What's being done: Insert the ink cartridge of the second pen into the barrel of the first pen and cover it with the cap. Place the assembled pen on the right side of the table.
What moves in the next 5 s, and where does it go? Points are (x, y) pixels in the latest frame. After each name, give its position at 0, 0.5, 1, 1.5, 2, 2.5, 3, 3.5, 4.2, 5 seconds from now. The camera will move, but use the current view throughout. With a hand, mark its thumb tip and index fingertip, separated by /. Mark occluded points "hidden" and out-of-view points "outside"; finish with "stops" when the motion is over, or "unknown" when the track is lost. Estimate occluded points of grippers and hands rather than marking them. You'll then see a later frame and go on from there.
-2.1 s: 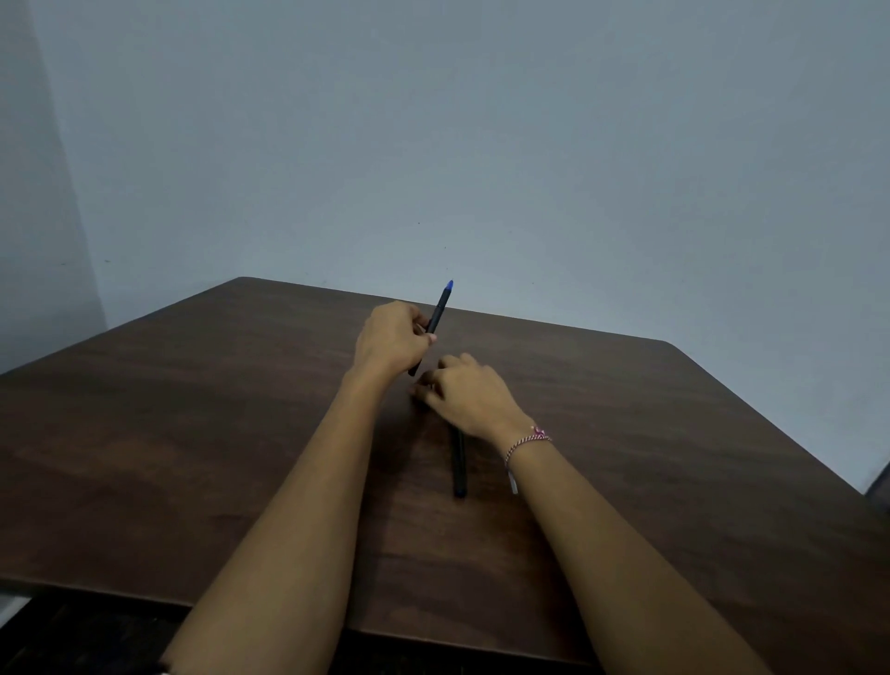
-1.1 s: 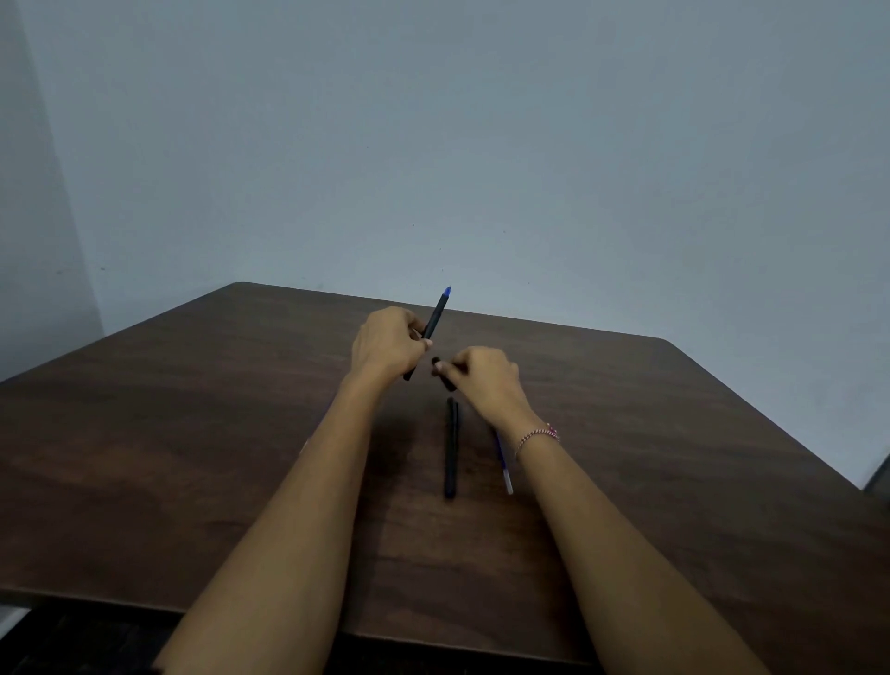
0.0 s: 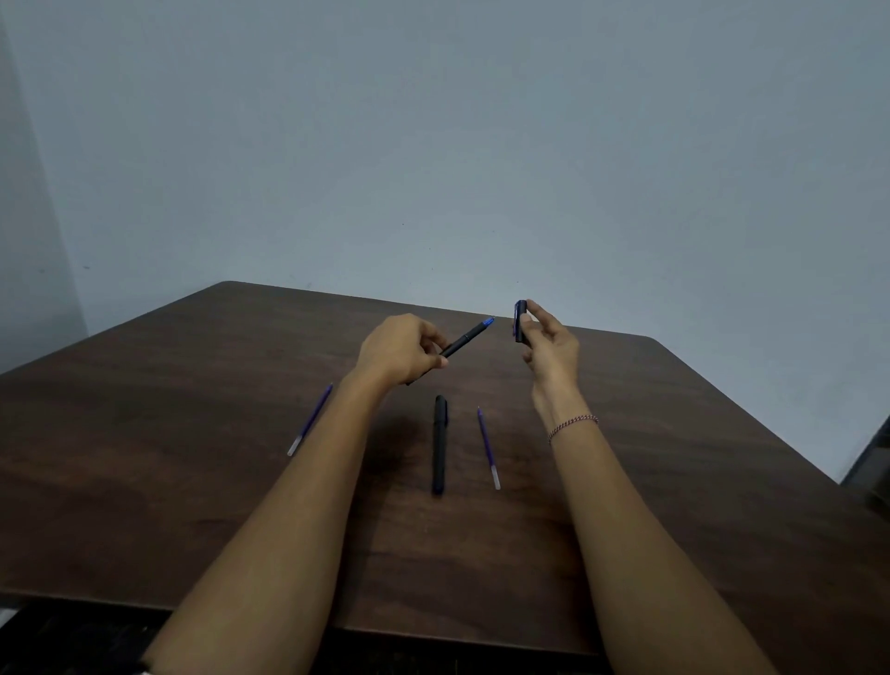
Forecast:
black pen with blue tip: (451, 349) (458, 352) (460, 352) (462, 339) (477, 338) (512, 360) (625, 425) (636, 445) (621, 457) (621, 457)
black pen cap: (520, 322) (534, 320) (508, 320) (492, 319) (508, 316) (533, 339) (573, 374) (619, 415) (604, 426) (604, 426)
left hand: (447, 358)/(447, 342) (452, 362)/(453, 344) (453, 362)/(453, 346) (450, 354)/(454, 344) (469, 347)/(471, 339) (512, 395)/(513, 357) (670, 466)/(608, 369) (694, 500)/(613, 372) (681, 509)/(615, 382) (574, 429)/(525, 306)
right hand: (524, 318)/(525, 305) (535, 319)/(543, 313) (509, 320)/(518, 308) (450, 342)/(502, 309) (477, 335)/(517, 306) (529, 329)/(542, 323) (641, 327)/(583, 358) (655, 355)/(607, 397) (634, 365)/(614, 407) (648, 361)/(623, 391)

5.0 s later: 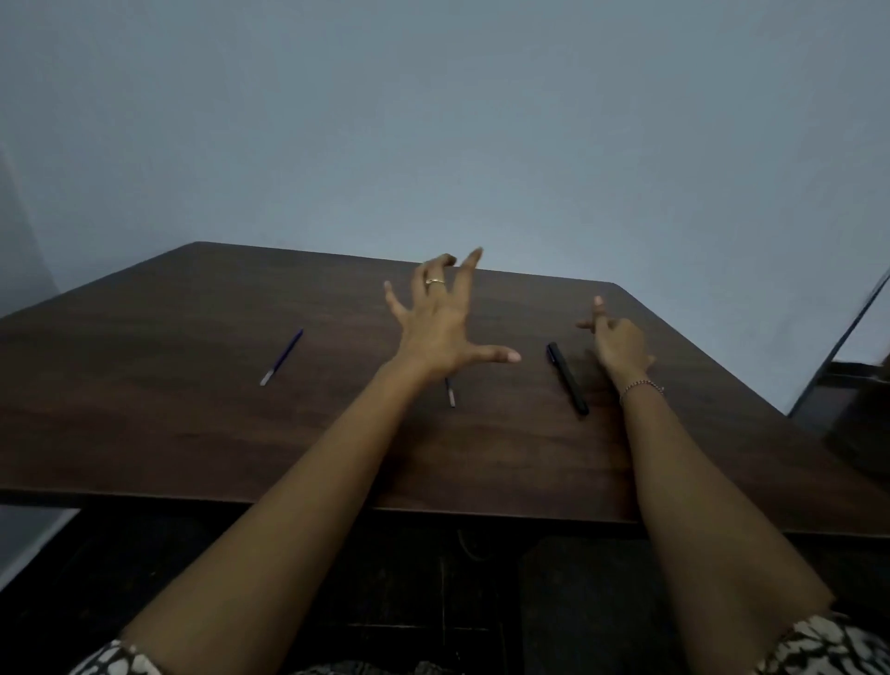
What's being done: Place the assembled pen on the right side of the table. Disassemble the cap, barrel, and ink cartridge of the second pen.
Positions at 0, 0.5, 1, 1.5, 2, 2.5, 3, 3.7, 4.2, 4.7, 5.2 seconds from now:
black pen barrel: (400, 374) (400, 374) (400, 374) (400, 374) (412, 342) (447, 302) (435, 294) (407, 297) (396, 306) (407, 295) (443, 279)
black pen cap: (406, 347) (406, 347) (406, 347) (406, 347) (425, 308) (466, 264) (424, 247) (389, 232) (370, 230) (346, 241) (358, 295)
blue and black pen tip section: hidden hidden hidden hidden hidden hidden hidden hidden hidden (383, 269) (455, 239)
left hand: (521, 351)/(477, 243) (417, 396)/(406, 287) (413, 421)/(401, 303) (413, 410)/(397, 302) (421, 394)/(393, 269) (452, 245)/(440, 246) (426, 243)/(436, 251) (397, 244)/(415, 249) (380, 240)/(393, 243) (363, 244)/(368, 248) (367, 305)/(356, 304)
right hand: (597, 295)/(578, 326) (487, 254)/(473, 262) (418, 303)/(413, 297) (418, 306)/(413, 304) (414, 305)/(438, 273) (460, 261)/(491, 239) (438, 261)/(451, 243) (411, 275)/(396, 296) (394, 289)/(384, 299) (412, 294)/(399, 313) (443, 274)/(442, 283)

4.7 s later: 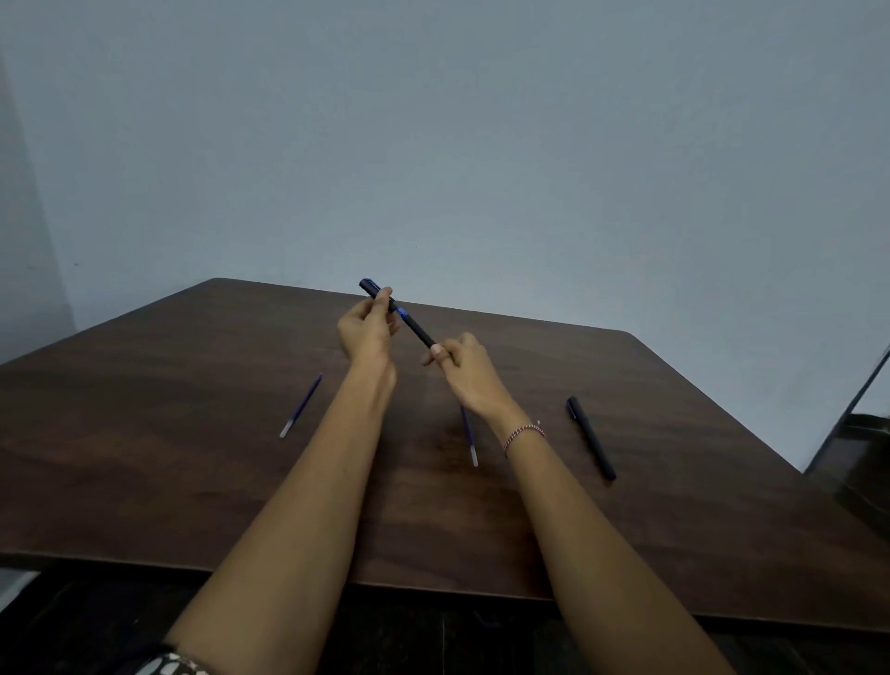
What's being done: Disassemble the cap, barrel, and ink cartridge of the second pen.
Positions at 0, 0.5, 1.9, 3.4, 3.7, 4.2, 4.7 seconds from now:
black pen barrel: (434, 348) (470, 333) (444, 346) (441, 352) stops
black pen cap: (375, 292) (381, 343) (400, 381) stops
blue and black pen tip section: (406, 317) (479, 290) (432, 294) (449, 296) (440, 297) stops
left hand: (388, 293)/(393, 297) (387, 352)/(375, 349) (428, 304)/(446, 296) (439, 303)/(451, 289) (446, 304)/(442, 283) (440, 307)/(440, 289) (438, 306)/(450, 295)
right hand: (434, 343)/(420, 361) (467, 324)/(463, 332) (429, 335)/(434, 333) (436, 334)/(438, 333) (434, 337)/(440, 334) (433, 339)/(437, 331) (433, 342)/(439, 320)

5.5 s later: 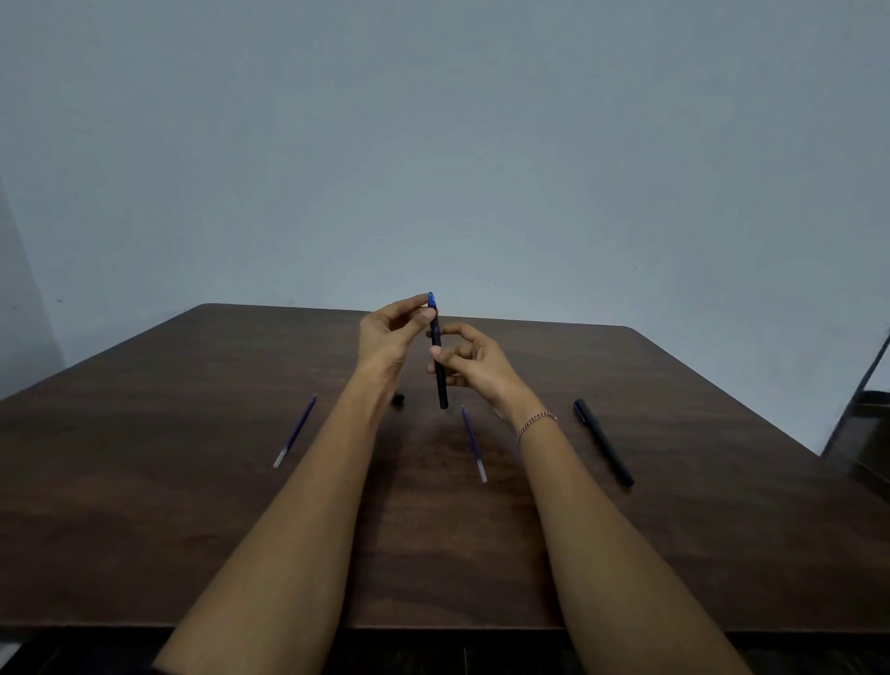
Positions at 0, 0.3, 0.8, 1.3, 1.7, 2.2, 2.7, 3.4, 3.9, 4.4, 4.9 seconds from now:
black pen barrel: (439, 367) (441, 367) (437, 371) (434, 378) (431, 380) (424, 391) (427, 366) (435, 349) (434, 357) (431, 367) (428, 374)
blue and black pen tip section: (432, 308) (435, 306) (429, 312) (420, 313) (407, 307) (371, 303) (373, 347) (364, 379) (358, 401) stops
blue ink cartridge: hidden hidden hidden hidden hidden (397, 336) (420, 324) (436, 306) (431, 316) (426, 327) (416, 325)
left hand: (432, 315)/(426, 301) (425, 305)/(438, 304) (426, 303)/(432, 303) (433, 315)/(421, 300) (419, 307)/(409, 297) (380, 294)/(367, 291) (385, 335)/(369, 331) (373, 389)/(349, 384) (394, 307)/(389, 314) (429, 322)/(425, 328) (421, 319)/(417, 327)
right hand: (429, 348)/(429, 333) (431, 348)/(432, 332) (425, 351)/(428, 337) (422, 358)/(424, 343) (419, 355)/(416, 340) (408, 367)/(406, 352) (413, 352)/(421, 323) (423, 333)/(436, 311) (421, 342)/(434, 330) (417, 351)/(428, 341) (412, 357)/(422, 346)

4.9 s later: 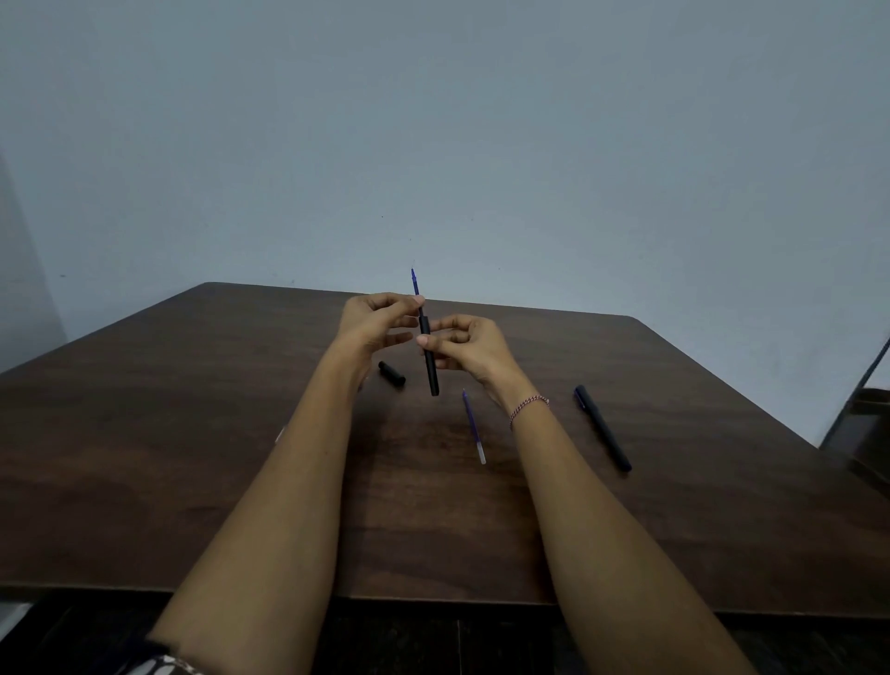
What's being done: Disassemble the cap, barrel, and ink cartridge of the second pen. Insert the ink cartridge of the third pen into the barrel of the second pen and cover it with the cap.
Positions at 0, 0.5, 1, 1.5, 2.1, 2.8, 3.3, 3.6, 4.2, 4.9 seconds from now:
black pen barrel: (430, 356) (427, 364) (426, 367) (420, 369) (430, 343) (430, 340) (443, 326) (454, 329) (437, 338) (439, 339)
blue ink cartridge: (419, 306) (409, 304) (385, 289) (368, 288) (282, 387) (285, 411) stops
left hand: (423, 300)/(419, 308) (408, 286)/(403, 292) (381, 272)/(377, 279) (354, 271)/(353, 278) (294, 370)/(284, 371) (311, 380)/(286, 387) (429, 302)/(427, 307) (451, 325)/(449, 315) (445, 342)/(432, 329) (447, 341)/(434, 329)
right hand: (414, 338)/(424, 328) (412, 346)/(420, 334) (410, 353)/(416, 341) (404, 353)/(410, 343) (414, 328)/(423, 316) (417, 324)/(425, 311) (434, 308)/(448, 301) (445, 311)/(460, 309) (458, 400)/(493, 398) (467, 377)/(482, 393)

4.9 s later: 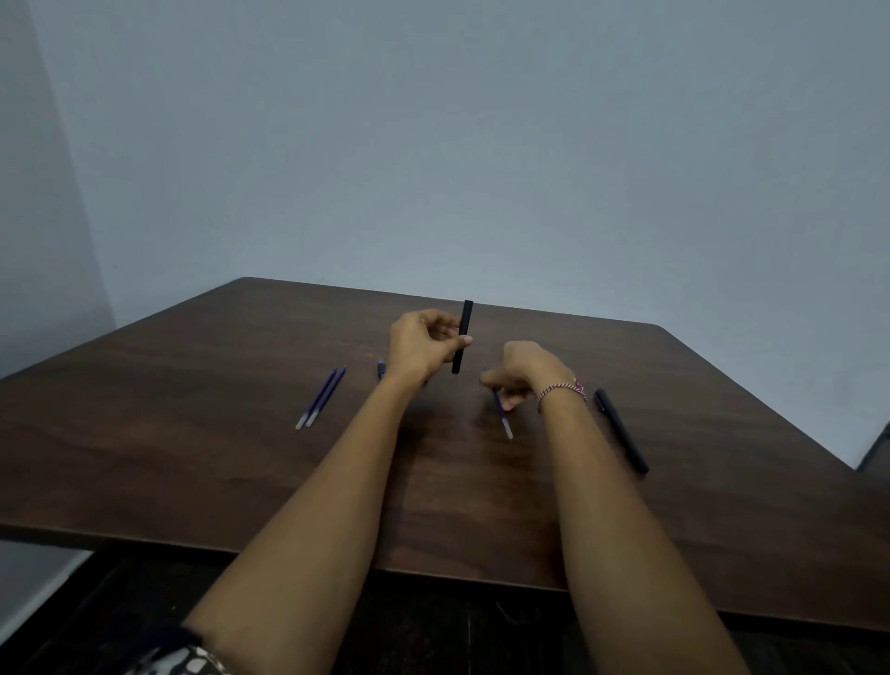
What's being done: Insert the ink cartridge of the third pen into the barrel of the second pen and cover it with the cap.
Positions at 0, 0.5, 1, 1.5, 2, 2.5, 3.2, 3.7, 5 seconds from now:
black pen barrel: (462, 337) (464, 343) (467, 351) (465, 345) (465, 344) (431, 321) (361, 308) (367, 310) (472, 347)
blue and black pen tip section: (381, 369) (381, 369) (381, 369) (381, 369) (381, 369) hidden hidden hidden (511, 304)
blue ink cartridge: (501, 409) (523, 303) (534, 288) (494, 299) (487, 309) (439, 288) (364, 273) (372, 275) (479, 309)
left hand: (470, 340)/(458, 327) (470, 349)/(460, 334) (473, 360)/(467, 341) (472, 352)/(465, 334) (473, 351)/(465, 333) (439, 324)/(428, 313) (364, 308)/(358, 299) (370, 310)/(364, 302) (480, 350)/(466, 336)
right hand: (488, 375)/(502, 391) (535, 292)/(536, 295) (551, 275)/(553, 283) (497, 289)/(499, 294) (506, 278)/(501, 292) (489, 289)/(488, 286) (379, 372)/(382, 365) (380, 372)/(394, 376) (508, 302)/(522, 287)

